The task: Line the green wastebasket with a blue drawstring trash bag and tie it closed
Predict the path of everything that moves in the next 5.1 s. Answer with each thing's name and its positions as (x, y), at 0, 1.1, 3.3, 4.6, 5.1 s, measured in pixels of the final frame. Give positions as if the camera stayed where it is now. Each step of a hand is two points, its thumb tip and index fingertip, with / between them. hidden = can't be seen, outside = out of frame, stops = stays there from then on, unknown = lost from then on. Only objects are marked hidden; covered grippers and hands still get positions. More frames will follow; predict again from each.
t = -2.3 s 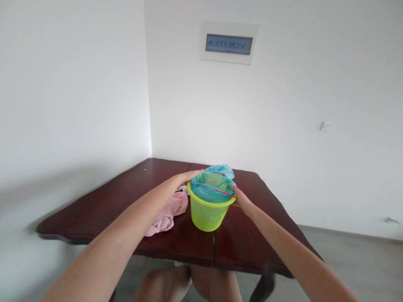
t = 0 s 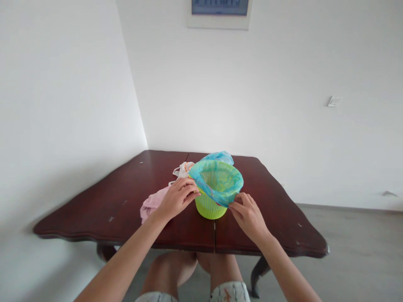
white and orange plastic bag: (184, 169) (184, 169) (184, 169) (191, 160) (202, 154)
left hand: (199, 194)/(200, 191) (199, 210)/(195, 204) (189, 167)/(186, 160) (188, 170)/(189, 167) unknown
right hand: (232, 206)/(228, 208) (235, 241)/(232, 246) (256, 190)/(253, 192) (223, 163)/(226, 150) (218, 159)/(223, 145)

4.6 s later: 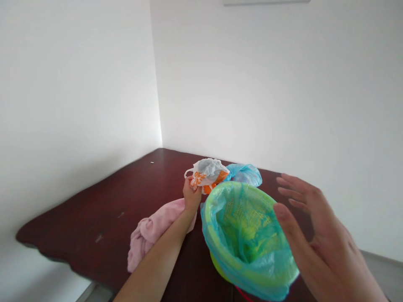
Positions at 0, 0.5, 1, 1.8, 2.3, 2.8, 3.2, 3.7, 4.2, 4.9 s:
blue trash bag with red drawstring: (247, 239) (247, 239) (247, 239) (247, 239) (247, 239) (247, 239) (247, 239) (247, 239) (247, 239) (238, 230)
white and orange plastic bag: (208, 174) (228, 174) (287, 171) (265, 184) (265, 176) (272, 195) (269, 190) (266, 177) (268, 186) (247, 206)
green mesh wastebasket: (244, 245) (244, 245) (244, 245) (244, 245) (244, 245) (244, 245) (244, 245) (244, 245) (244, 245) (237, 232)
right hand: (278, 212)/(282, 182) (258, 191)/(267, 165) (248, 211)/(267, 161) (261, 196)/(264, 167) (251, 194)/(271, 154) (248, 207)/(246, 196) (252, 200)/(259, 166) (267, 214)/(279, 165) (271, 199)/(263, 170) (259, 193)/(254, 191)

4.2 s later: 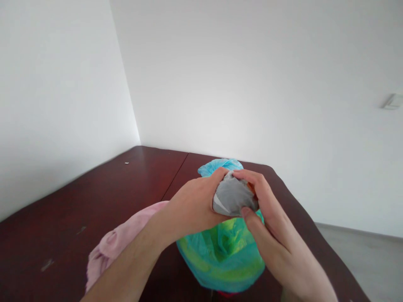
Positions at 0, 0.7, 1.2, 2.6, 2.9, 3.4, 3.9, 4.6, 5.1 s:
blue trash bag with red drawstring: (220, 250) (215, 234) (213, 223) (212, 216) (212, 216) (212, 216) (211, 216) (208, 216) (208, 213)
white and orange plastic bag: (234, 195) (205, 221) stops
green mesh wastebasket: (220, 248) (216, 234) (213, 225) (208, 226) stops
left hand: (234, 213)/(234, 185) (204, 184)/(201, 182) (206, 170)/(207, 183) (202, 166)/(206, 163) (204, 165)/(198, 168) (211, 175)/(212, 176) (213, 179)/(210, 177) (219, 189)/(225, 167) (211, 182)/(194, 180)
right hand: (243, 205)/(233, 172) (238, 190)/(234, 189) (228, 175)/(227, 182) (233, 182)/(227, 179) (232, 183)/(222, 175) (225, 187)/(215, 174) (228, 178)/(223, 169) (234, 177)/(227, 173) (247, 186)/(243, 176)

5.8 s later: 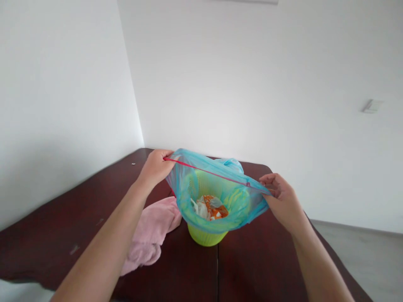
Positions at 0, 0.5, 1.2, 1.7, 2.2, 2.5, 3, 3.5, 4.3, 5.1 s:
blue trash bag with red drawstring: (215, 191) (217, 204) (221, 212) (219, 258) (219, 246) (238, 232) (231, 235) (223, 242) (212, 220) (230, 282)
left hand: (181, 158)/(172, 167) (161, 181)/(159, 190) (161, 174)/(160, 179) (138, 248)/(140, 248) (262, 264)/(231, 234) (233, 242)/(232, 231) (230, 222)/(228, 220) (212, 211)/(217, 204) (123, 180)/(117, 132) (249, 211)/(238, 154)
right hand: (257, 192)/(261, 182) (271, 200)/(270, 206) (265, 214)/(274, 218) (272, 273)/(263, 217) (251, 272)/(245, 201) (271, 256)/(267, 206) (272, 263)/(269, 217) outside (309, 229)/(317, 183) unknown

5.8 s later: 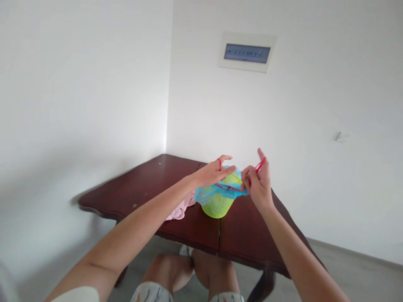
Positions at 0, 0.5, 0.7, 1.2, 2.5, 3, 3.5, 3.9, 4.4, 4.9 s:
blue trash bag with red drawstring: (219, 190) (208, 199) (222, 201) (226, 202) (204, 185) (203, 188) (221, 202) (224, 197) (222, 199) (203, 190)
right hand: (248, 167)/(256, 152) (223, 184)/(227, 163) (226, 181)/(236, 162) (231, 180)/(237, 170) (233, 188)/(222, 174) (237, 184)/(221, 178) (238, 180)/(224, 177) (235, 183)/(234, 182) (232, 188)/(228, 195) (230, 189)/(229, 195)

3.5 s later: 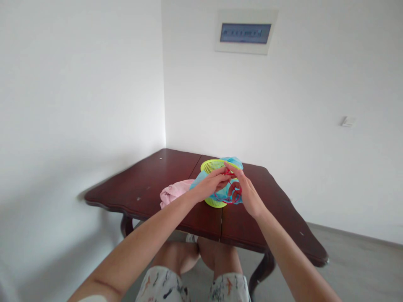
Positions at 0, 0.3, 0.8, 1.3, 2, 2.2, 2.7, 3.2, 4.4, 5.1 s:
blue trash bag with red drawstring: (220, 192) (223, 187) (221, 189) (202, 181) (224, 190) (224, 190) (225, 186) (216, 187) (217, 188) (225, 184)
left hand: (234, 176)/(230, 177) (223, 164)/(216, 167) (225, 165)/(219, 178) (233, 171)/(232, 182) (228, 168)/(233, 180) (224, 166)/(231, 176) (229, 169)/(233, 185) (224, 163)/(229, 180) (225, 165)/(231, 183) (227, 167)/(229, 183)
right hand: (236, 170)/(223, 168) (234, 172)/(234, 172) (231, 177)/(228, 184) (229, 179)/(228, 185) (250, 176)/(251, 176) (242, 195)/(241, 195) (227, 198)/(227, 199) (214, 200)/(212, 214) (239, 186)/(242, 200) (243, 187)/(246, 183)

